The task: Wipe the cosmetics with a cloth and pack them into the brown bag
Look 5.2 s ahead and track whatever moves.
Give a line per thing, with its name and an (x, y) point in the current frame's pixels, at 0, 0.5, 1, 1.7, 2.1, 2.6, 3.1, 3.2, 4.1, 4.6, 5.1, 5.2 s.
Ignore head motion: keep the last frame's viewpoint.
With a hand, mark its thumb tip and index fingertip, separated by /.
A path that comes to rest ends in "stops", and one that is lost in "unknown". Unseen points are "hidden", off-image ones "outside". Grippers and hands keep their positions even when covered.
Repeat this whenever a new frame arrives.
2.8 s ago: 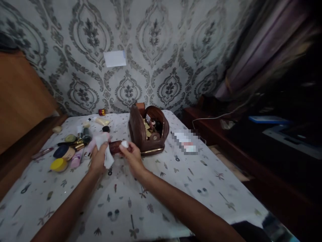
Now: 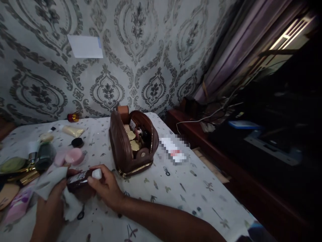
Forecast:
dark red bottle with white cap: (82, 181) (92, 180) (85, 188) (78, 187) (88, 174) (78, 183) (83, 186) (81, 188) (79, 195) (127, 148) (146, 134) (147, 134)
white cloth: hidden hidden (71, 186) (60, 211) (68, 204) (60, 203) (67, 196) (65, 200) (67, 219) (109, 193) (140, 174) (139, 178)
right hand: (87, 180)/(89, 171) (79, 193)/(86, 170) (77, 198)/(80, 187) (78, 198)/(77, 179) (85, 181)/(93, 166) (78, 190)/(88, 169) (80, 193)/(83, 178) (80, 194)/(79, 181) (88, 192)/(90, 180) (136, 145)/(138, 137) (152, 127)/(154, 124) (152, 128)/(154, 126)

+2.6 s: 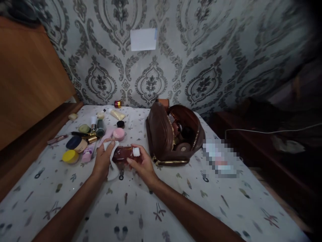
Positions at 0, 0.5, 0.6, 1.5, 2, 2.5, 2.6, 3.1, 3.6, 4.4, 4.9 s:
dark red bottle with white cap: (125, 154) (128, 157) (127, 158) (130, 162) (179, 136) (198, 129) (197, 129) (189, 135) (184, 141) (180, 146) (181, 146)
white cloth: (112, 163) (117, 160) (115, 162) (118, 175) (149, 171) (180, 166) (177, 169) (176, 175) (175, 177) (176, 178) (174, 176)
left hand: (116, 141)/(115, 142) (123, 145)/(123, 151) (123, 145)/(123, 150) (128, 148)/(124, 147) (152, 172)/(157, 161) (183, 170)/(180, 147) (180, 173)/(185, 153) (172, 181)/(183, 157) (171, 182)/(182, 158) (171, 183)/(182, 157) (170, 178)/(183, 155)
right hand: (127, 158)/(131, 146) (126, 162)/(128, 151) (126, 163)/(126, 153) (138, 161)/(138, 153) (195, 134)/(194, 128) (211, 122)/(211, 120) (210, 122)/(209, 122) (194, 128)/(198, 130) (187, 136)/(192, 134) (190, 138)/(187, 139) (192, 138)/(190, 141)

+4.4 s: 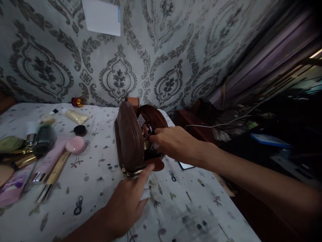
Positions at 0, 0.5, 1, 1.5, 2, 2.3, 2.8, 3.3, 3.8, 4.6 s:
dark red bottle with white cap: (150, 151) (151, 150) (154, 151) (154, 149) (156, 151) (155, 151) (157, 147) stops
white cloth: (146, 192) (143, 192) (143, 189) (142, 188) (141, 188) (141, 187) (119, 207) (86, 189) (56, 172) (80, 147)
left hand: (142, 199)/(152, 164) (140, 194)/(153, 163) (141, 192)/(150, 160) (141, 191)/(149, 161) (141, 189)/(148, 160) (141, 189)/(147, 158) (116, 203)/(129, 195) (59, 170)/(59, 170) (58, 170)/(63, 167) (83, 148)/(80, 137)
right hand: (159, 143)/(156, 144) (161, 143)/(159, 145) (167, 145)/(164, 145) (167, 147)/(161, 149) (164, 147)/(165, 152) (164, 146)/(160, 148) (138, 209)/(149, 216) (76, 209)/(76, 208) (69, 181)/(80, 189) (82, 173)/(79, 167)

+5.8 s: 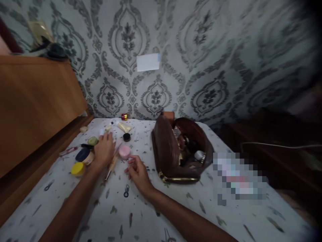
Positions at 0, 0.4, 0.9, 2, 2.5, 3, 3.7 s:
white cloth: hidden (112, 143) (100, 137) (108, 154) (83, 156) (80, 157) (107, 164)
dark green bottle: (110, 139) (108, 135) (108, 132) hidden (131, 150) (130, 151) (128, 149)
cream jar with navy lid: (85, 157) (85, 157) (85, 157) (85, 157) (89, 156) (86, 158) (116, 157)
left hand: (115, 141)/(113, 135) (114, 142)/(108, 139) (104, 134)/(102, 132) (108, 152)/(111, 144) (90, 154)/(85, 149) (86, 155)/(82, 148) (114, 161)/(113, 151)

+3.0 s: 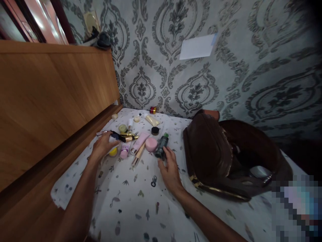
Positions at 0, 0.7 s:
white cloth: (113, 141) (140, 153)
cream jar with navy lid: (115, 143) (146, 149)
left hand: (118, 140)/(114, 133) (148, 152)/(146, 142)
right hand: (160, 158)/(162, 147) (150, 166)/(154, 150)

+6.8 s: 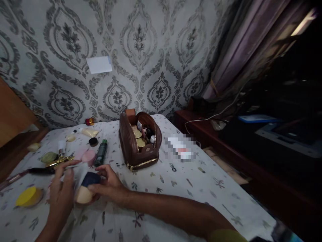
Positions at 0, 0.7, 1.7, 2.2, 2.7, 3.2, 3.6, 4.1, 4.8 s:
white cloth: (76, 177) (83, 207) (91, 177) (91, 176) (92, 183) (93, 179) (84, 203) (97, 186) (95, 179)
cream jar with navy lid: (88, 188) (95, 193) (97, 183) (95, 180) (99, 188) (94, 195) (95, 189) (104, 180) (104, 184)
left hand: (72, 167)/(76, 163) (91, 168)/(100, 169) (87, 180)/(93, 173) (85, 173)/(90, 172) (87, 185)/(96, 175) (86, 175)/(100, 177) (92, 173)/(95, 174) (98, 183)/(101, 164) (95, 184)/(99, 166)
right hand: (88, 191)/(95, 171) (98, 192)/(94, 182) (104, 181)/(101, 175) (98, 186)/(92, 182) (102, 183)/(96, 178) (99, 196)/(93, 188) (100, 189)/(94, 185) (101, 188)/(100, 176) (103, 193)/(96, 182)

